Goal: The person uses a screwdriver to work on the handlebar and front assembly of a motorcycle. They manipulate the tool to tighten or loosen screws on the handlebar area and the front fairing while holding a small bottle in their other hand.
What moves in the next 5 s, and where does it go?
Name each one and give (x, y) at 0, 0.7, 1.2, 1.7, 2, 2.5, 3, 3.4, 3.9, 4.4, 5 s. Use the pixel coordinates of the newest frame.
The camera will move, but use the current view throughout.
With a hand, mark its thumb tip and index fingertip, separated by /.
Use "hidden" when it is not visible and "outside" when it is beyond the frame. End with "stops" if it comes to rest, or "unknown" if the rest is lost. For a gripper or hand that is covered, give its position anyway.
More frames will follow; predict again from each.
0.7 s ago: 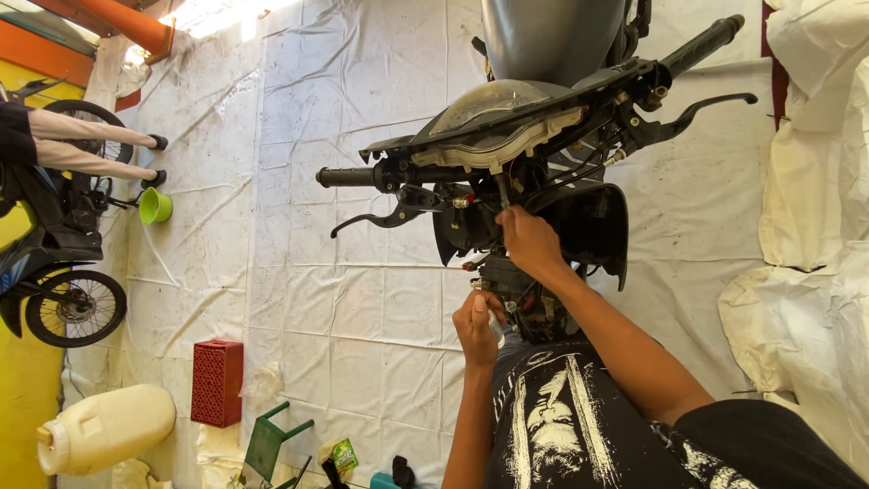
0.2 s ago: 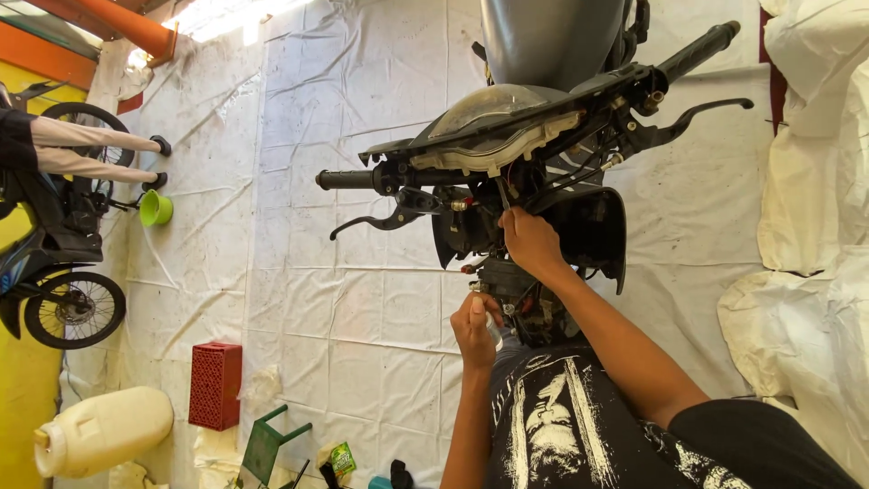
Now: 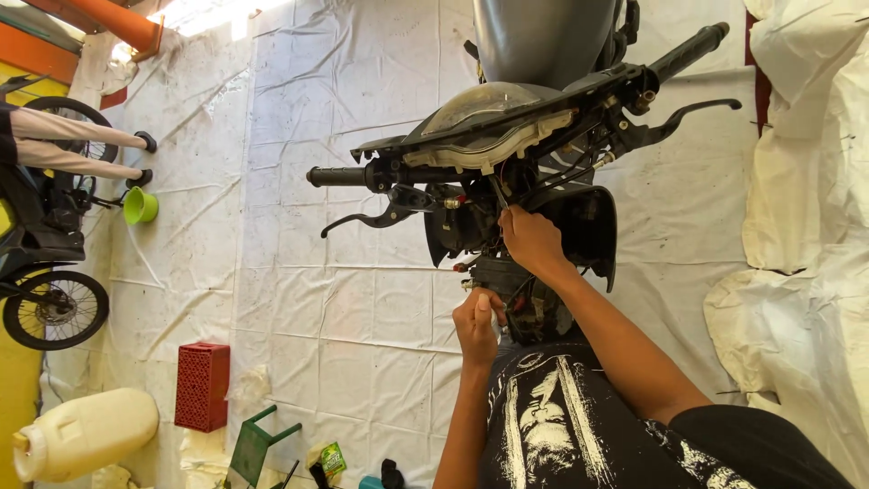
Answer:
slim metal screwdriver-like tool: (501, 198) (497, 205) (496, 204) (487, 207) (483, 203) (496, 201) (478, 203) (475, 200) (471, 199) (461, 196) (463, 191)
small shiny bottle: (490, 315) (493, 316) (485, 289) (476, 254) (469, 273) (476, 312) (479, 311) (481, 314) (480, 312) (477, 311) (466, 322)
left hand: (483, 297)/(501, 311) (482, 299)/(502, 312) (473, 271)/(493, 284) (457, 235)/(477, 255) (449, 253)/(473, 267) (459, 294)/(482, 304) (462, 291)/(488, 304) (464, 293)/(488, 305) (463, 294)/(486, 304) (463, 294)/(486, 304) (449, 304)/(475, 312)
right hand: (508, 212)/(505, 219) (504, 212)/(485, 224) (506, 215)/(487, 230) (497, 219)/(481, 237) (491, 218)/(473, 234) (505, 215)/(496, 232) (487, 219)/(484, 239) (489, 210)/(489, 236) (489, 202)/(481, 227) (483, 191)/(504, 233) (479, 188)/(490, 205)

